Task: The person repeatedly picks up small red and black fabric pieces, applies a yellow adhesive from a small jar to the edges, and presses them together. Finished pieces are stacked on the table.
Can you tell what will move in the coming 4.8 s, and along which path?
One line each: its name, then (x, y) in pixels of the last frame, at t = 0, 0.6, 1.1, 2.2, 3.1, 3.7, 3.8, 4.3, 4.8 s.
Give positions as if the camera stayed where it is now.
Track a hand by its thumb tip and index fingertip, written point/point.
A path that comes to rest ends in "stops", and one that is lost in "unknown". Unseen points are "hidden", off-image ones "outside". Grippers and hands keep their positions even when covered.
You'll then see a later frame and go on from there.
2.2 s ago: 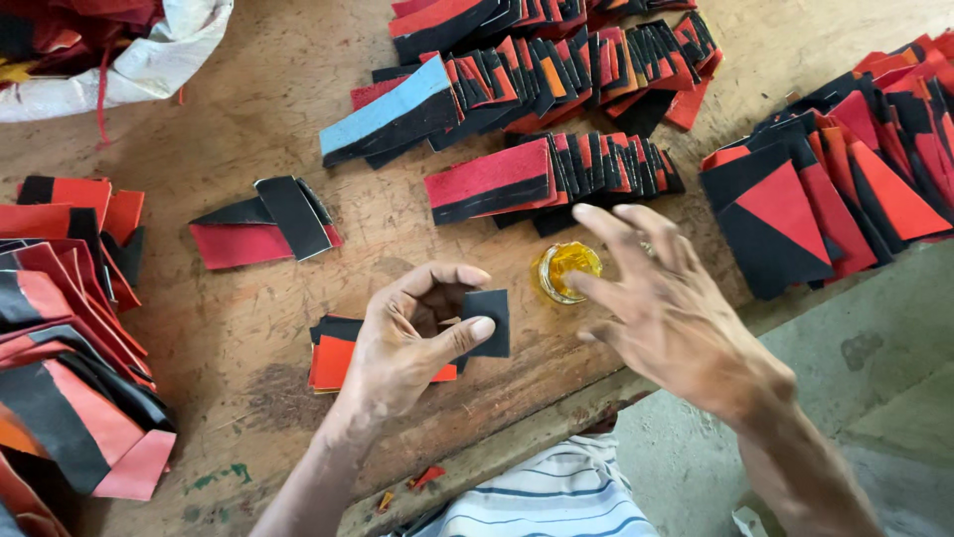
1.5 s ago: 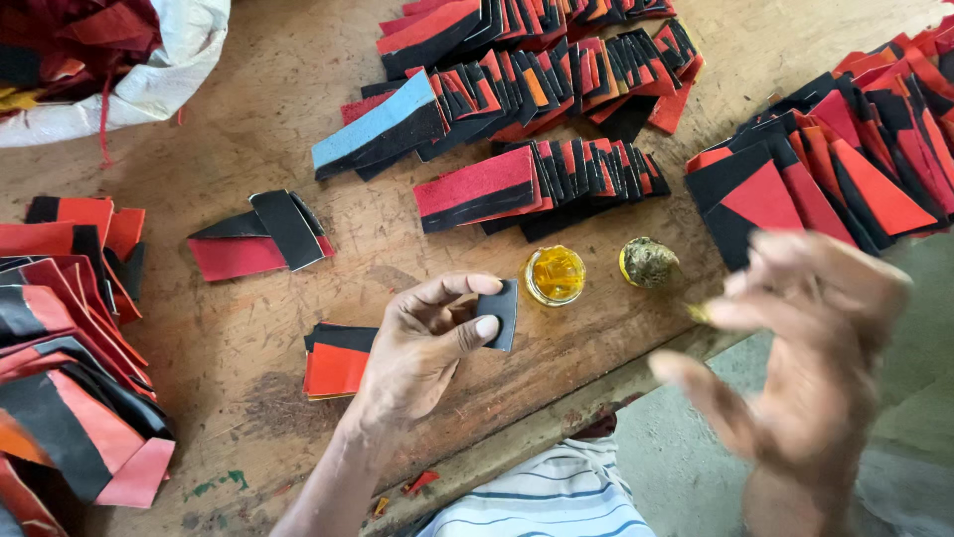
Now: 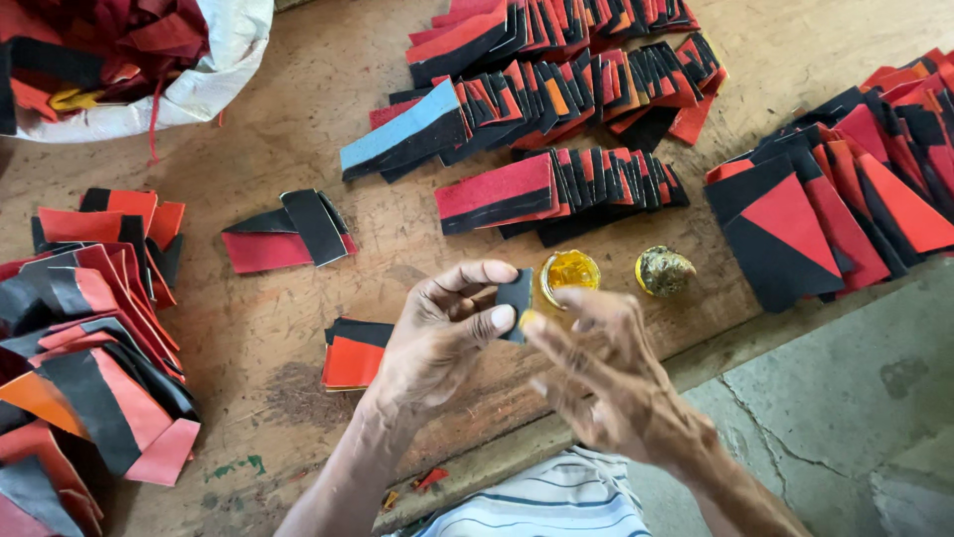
small black fabric piece: (514, 303) (493, 235) (542, 183) (524, 191) stops
red and black fabric strip: (359, 357) (359, 357) (359, 357) (428, 351) (426, 372) (429, 357) (429, 357) (444, 331) (446, 329)
left hand: (502, 316)/(506, 277) (482, 260)/(475, 233) (517, 204)/(535, 192) (432, 360)/(443, 329) (444, 370)/(440, 324) (460, 344)/(453, 297) (462, 339)/(453, 295) (466, 316)/(447, 273) (471, 312)/(451, 271)
right hand: (530, 393)/(533, 334) (547, 415)/(525, 376) (610, 356)/(614, 302) (609, 352)/(603, 301) (513, 451)/(509, 354) (500, 441)/(488, 370) (503, 429)/(498, 354) (502, 442)/(496, 376) (496, 402)/(496, 323)

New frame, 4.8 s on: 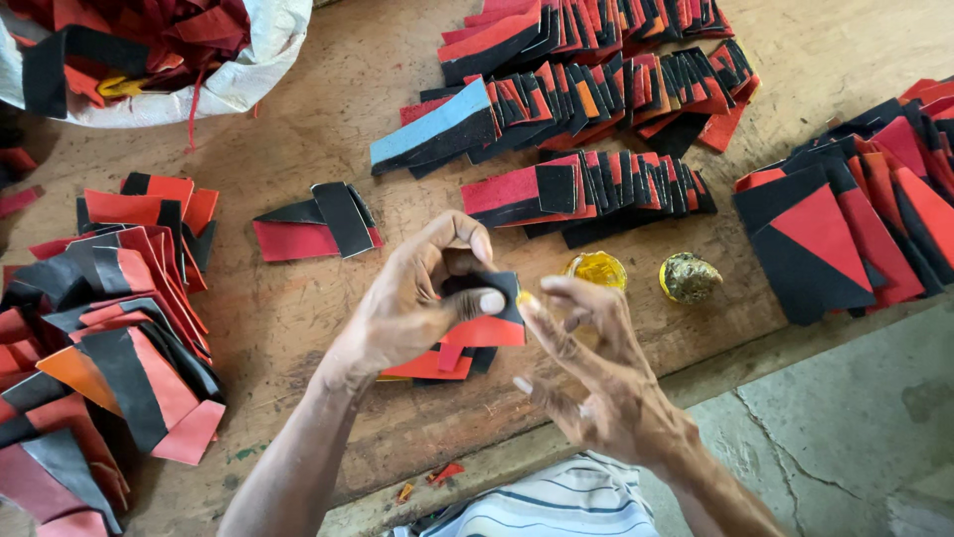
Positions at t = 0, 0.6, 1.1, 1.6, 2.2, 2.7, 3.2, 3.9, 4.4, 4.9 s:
red and black fabric strip: (480, 316) (478, 306) (462, 243) (508, 174) (507, 190) stops
small pinkish-red fabric piece: (449, 358) (449, 358) (449, 358) (449, 358) (449, 358) (460, 338) (497, 336) (512, 332) (512, 313) (510, 289)
left hand: (504, 302)/(486, 260) (499, 293)/(478, 252) (470, 249)/(481, 226) (536, 232)/(557, 196) (473, 295)/(499, 269) (446, 355)/(460, 312) (489, 336)/(475, 315) (504, 345)/(504, 313) (506, 324)/(503, 291) (507, 298)/(498, 272)
right hand: (522, 394)/(529, 313) (533, 378)/(537, 315) (574, 394)/(554, 371) (638, 357)/(641, 318) (603, 337)/(608, 295) (659, 362)/(666, 312) (570, 450)/(583, 344) (536, 432)/(531, 360) (535, 451)/(521, 383) (560, 488)/(529, 430)

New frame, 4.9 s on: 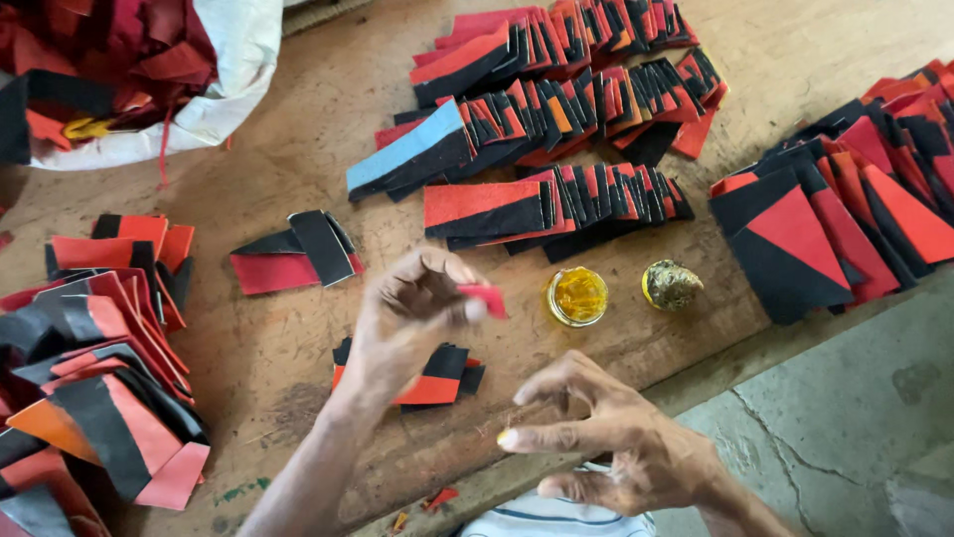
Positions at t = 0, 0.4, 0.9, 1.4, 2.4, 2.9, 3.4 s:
small pinkish-red fabric piece: (484, 300) (527, 203) stops
red and black fabric strip: (422, 380) (422, 380) (422, 380) (426, 381) (437, 353) (466, 349) (470, 352)
left hand: (481, 310)/(470, 284) (512, 225)/(523, 212) (455, 315)/(473, 286) (421, 379)/(436, 358) (463, 329)/(463, 304) (488, 330)/(490, 304) (495, 331)/(489, 292)
right hand: (544, 496)/(510, 441) (572, 439)/(550, 380) (572, 438)/(553, 357) (547, 464)/(510, 362) (567, 414)/(559, 370) (576, 349)/(582, 313) (647, 393)/(685, 316)

